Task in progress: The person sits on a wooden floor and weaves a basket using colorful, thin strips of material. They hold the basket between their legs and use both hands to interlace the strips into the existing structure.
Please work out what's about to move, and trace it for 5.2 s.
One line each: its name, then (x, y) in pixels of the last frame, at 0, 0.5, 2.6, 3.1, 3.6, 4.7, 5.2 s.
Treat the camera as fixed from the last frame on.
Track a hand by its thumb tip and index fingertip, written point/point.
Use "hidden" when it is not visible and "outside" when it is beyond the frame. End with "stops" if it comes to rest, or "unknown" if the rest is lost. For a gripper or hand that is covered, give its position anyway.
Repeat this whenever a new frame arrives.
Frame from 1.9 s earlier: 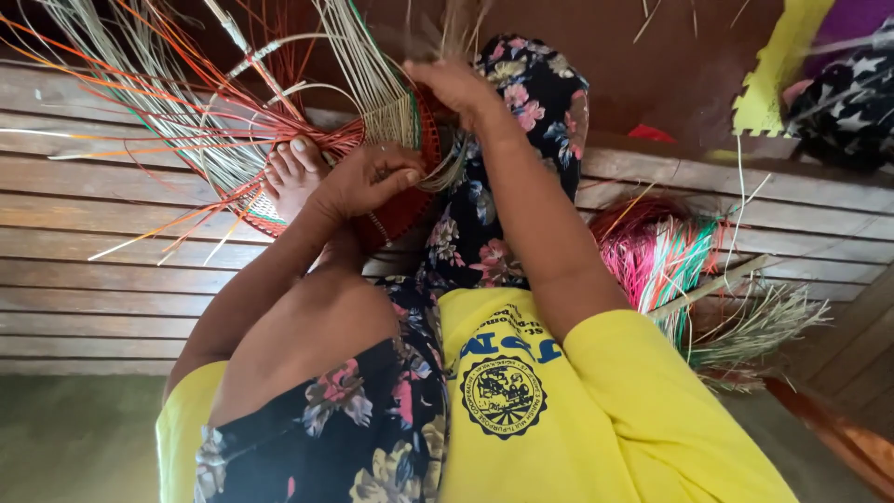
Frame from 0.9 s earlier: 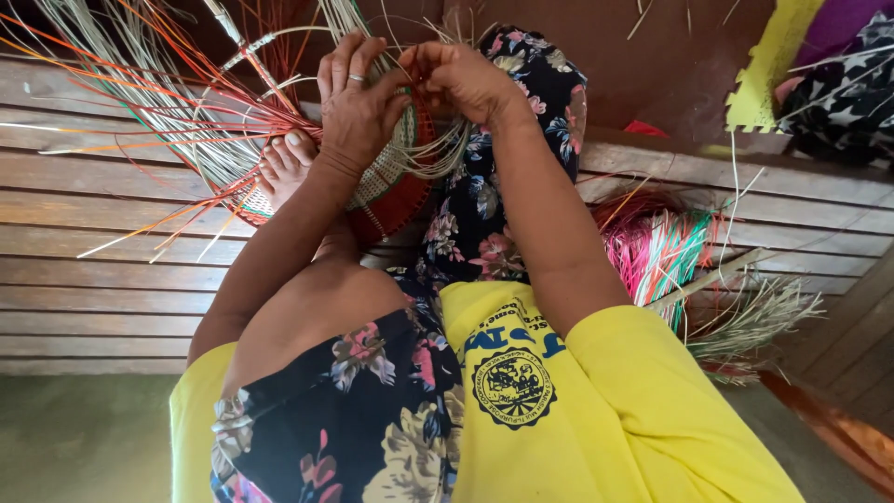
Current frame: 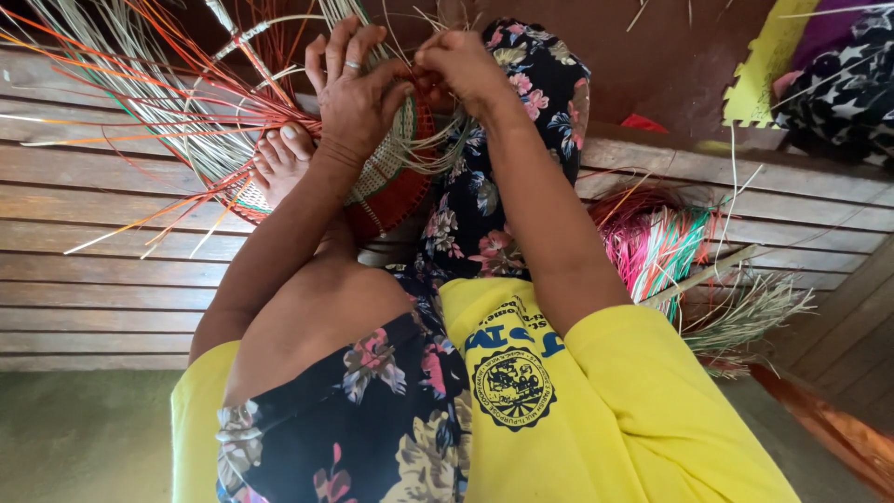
thin red weaving strip: (411, 64) hidden hidden hidden (375, 67) (341, 83) (350, 97)
left hand: (416, 81)/(403, 70) (401, 64)/(395, 65) (401, 65)/(388, 44) (341, 7)/(330, 30) (350, 79)/(352, 82) (261, 107)/(252, 112) (250, 151)/(257, 150)
right hand: (419, 60)/(418, 59) (399, 54)/(413, 71) (386, 33)/(380, 61) outside/(483, 1) (391, 13)/(394, 38) (414, 60)/(414, 62) (420, 84)/(413, 62)

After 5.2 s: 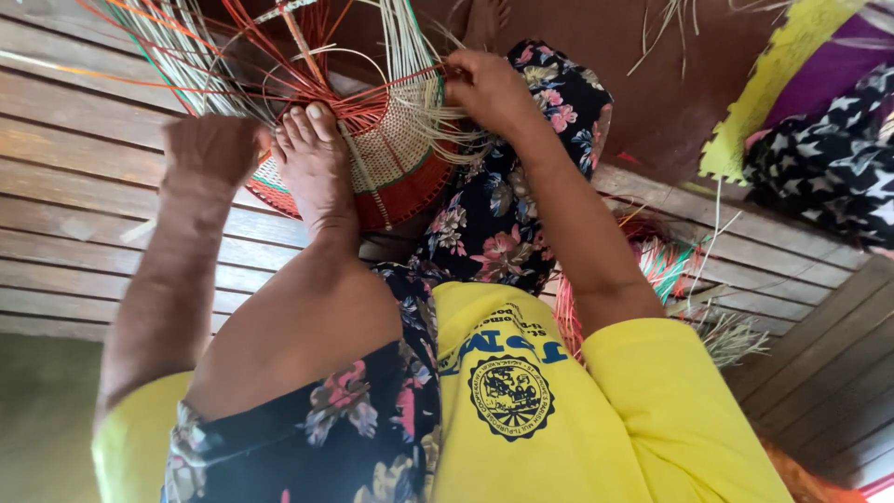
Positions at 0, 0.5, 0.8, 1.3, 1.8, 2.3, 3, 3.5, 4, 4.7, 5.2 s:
partly woven red and cream basket: (374, 147) (388, 125) (391, 134) stops
left hand: (261, 130)/(268, 130) (387, 69)/(390, 45) (389, 70)/(391, 47) (395, 77)/(385, 61) (381, 60)/(378, 48) (390, 78)/(382, 58) (384, 73)/(379, 63) (375, 64)/(368, 67) (366, 67)/(367, 74) (369, 62)/(365, 69) (381, 72)/(383, 61)
right hand: (448, 91)/(443, 69) (400, 94)/(391, 82) (413, 88)/(410, 54) (386, 56)/(428, 55) (392, 72)/(405, 79) (393, 48)/(418, 52) (398, 49)/(419, 59) (398, 76)/(411, 78) (411, 66)/(429, 64) (401, 81)/(416, 62) (404, 72)/(411, 62)

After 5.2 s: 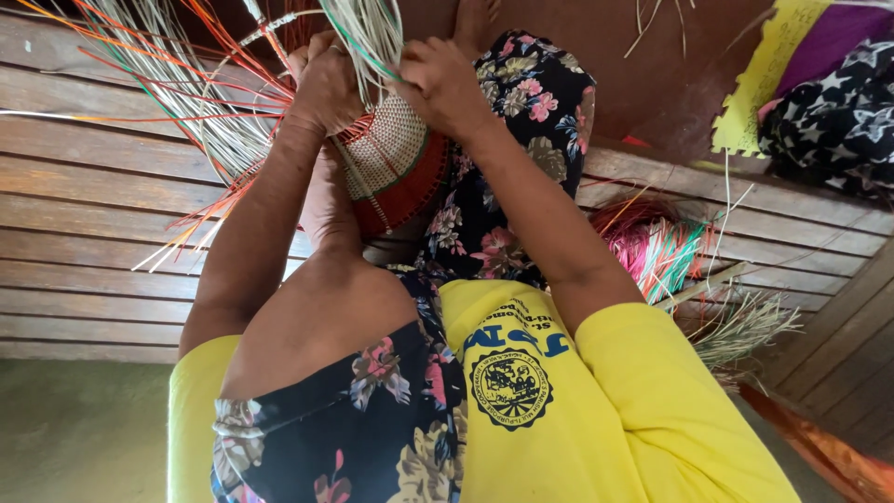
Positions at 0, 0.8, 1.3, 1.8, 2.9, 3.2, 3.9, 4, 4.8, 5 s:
left hand: (365, 87)/(366, 76) (349, 94)/(355, 84) (371, 98)/(376, 82) (373, 88)/(376, 87) (392, 85)/(374, 77) (383, 75)/(393, 59) (380, 80)/(370, 82) (387, 71)/(389, 55) (375, 86)/(367, 90) (388, 78)/(385, 75)
right hand: (382, 85)/(388, 75) (381, 74)/(374, 66) (382, 75)/(379, 77) (389, 85)/(394, 83) (390, 58)/(408, 62) (407, 75)/(417, 69) (400, 74)/(417, 73) (403, 86)/(416, 83) (410, 84)/(426, 90) (407, 61)/(421, 49)

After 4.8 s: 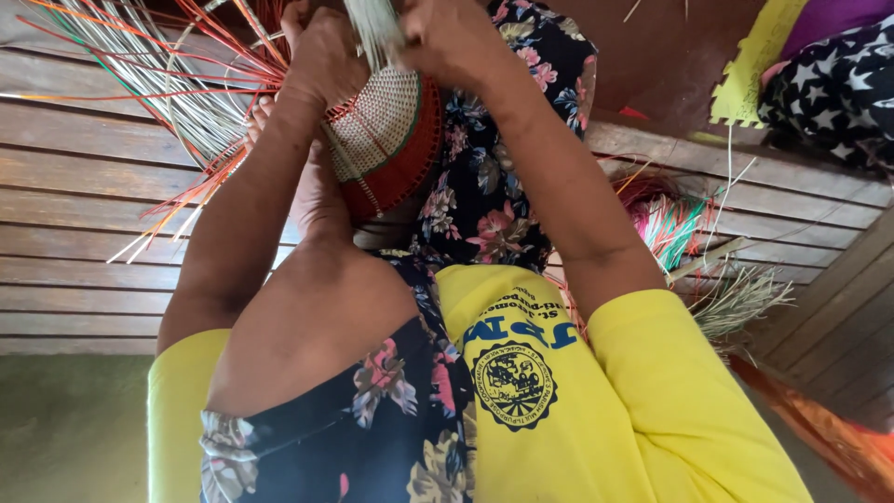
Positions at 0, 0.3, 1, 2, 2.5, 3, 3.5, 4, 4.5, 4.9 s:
left hand: (353, 58)/(344, 63) (366, 50)/(363, 47) (350, 58)/(338, 61) (371, 42)/(368, 40) (366, 53)/(365, 52) (370, 35)/(366, 41) (367, 35)/(376, 31) (373, 31)/(380, 44) (387, 42)/(371, 53) (397, 20)/(376, 56)
right hand: (390, 57)/(408, 64) (385, 30)/(401, 17) (389, 46)/(415, 48) unknown

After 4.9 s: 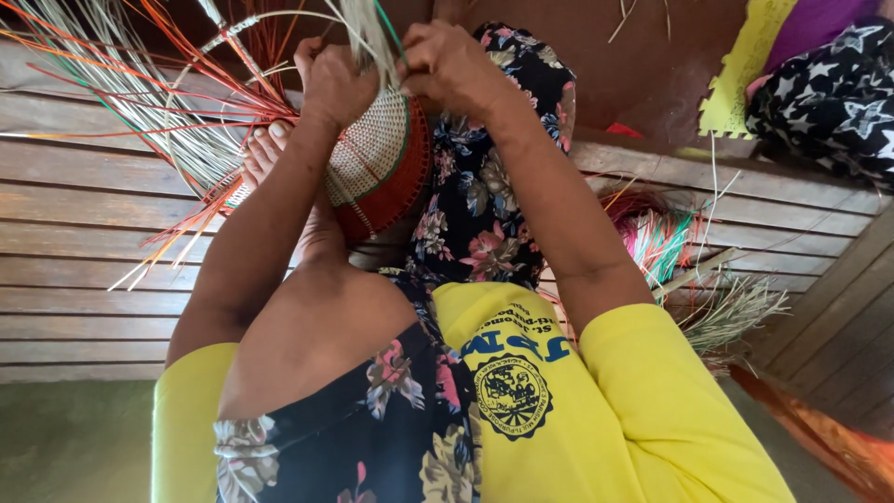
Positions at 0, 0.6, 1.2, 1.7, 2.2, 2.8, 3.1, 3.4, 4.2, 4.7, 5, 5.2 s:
partly woven red and cream basket: (358, 154) (351, 157) (351, 154) (350, 148) (350, 141) (347, 143) (347, 144) (343, 142) (345, 150) stops
thin green weaving strip: hidden hidden hidden hidden hidden hidden (389, 47) (388, 41) (398, 56) (405, 66) (335, 2) outside
left hand: (390, 53)/(371, 87) (376, 62)/(364, 80) (372, 75)/(362, 53) (395, 50)/(366, 75) outside (376, 58)/(404, 45) (377, 12)/(369, 23) (379, 23)/(356, 19) (392, 60)/(385, 42) (400, 66)/(388, 60) (379, 56)/(370, 21) (375, 48)/(349, 34)
right hand: (401, 91)/(401, 89) (394, 82)/(398, 82) (382, 107)/(388, 85) outside/(365, 12) (530, 211)/(502, 265) (438, 63)/(458, 94) (400, 47)/(394, 49) (386, 31)/(378, 27) (387, 28)/(395, 59) (403, 54)/(403, 65) (358, 53)/(348, 72) (385, 35)/(412, 55)

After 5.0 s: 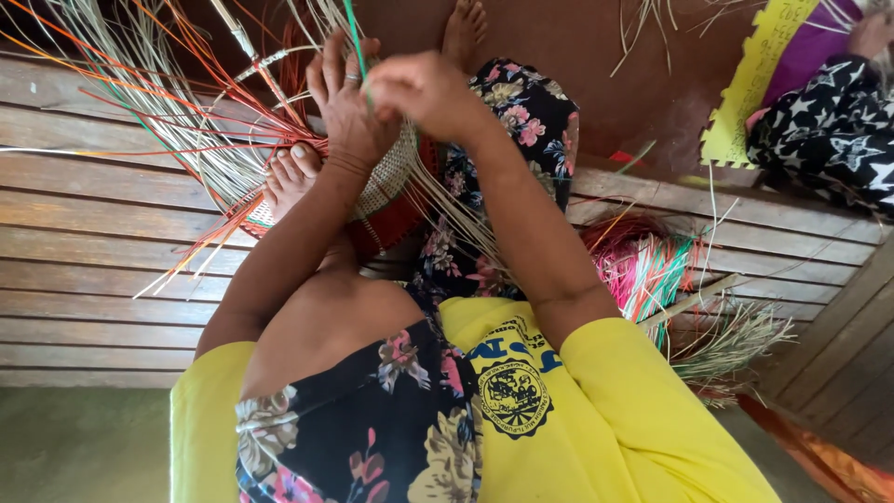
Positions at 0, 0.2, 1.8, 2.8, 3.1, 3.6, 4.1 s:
thin green weaving strip: (358, 45) (364, 37) (408, 83) (89, 211) (373, 94) (373, 79) (381, 86)
left hand: (395, 90)/(387, 59) (391, 82)/(368, 69) (424, 94)/(397, 92) (392, 91)/(392, 97) (355, 108)/(343, 115) (334, 138)/(338, 74) (341, 95)/(340, 81)
right hand: (376, 88)/(366, 105) (401, 72)/(425, 89) (436, 40)/(419, 58) (320, 133)/(296, 129) (401, 68)/(400, 63) (412, 74)/(410, 82) (412, 74)/(409, 84)

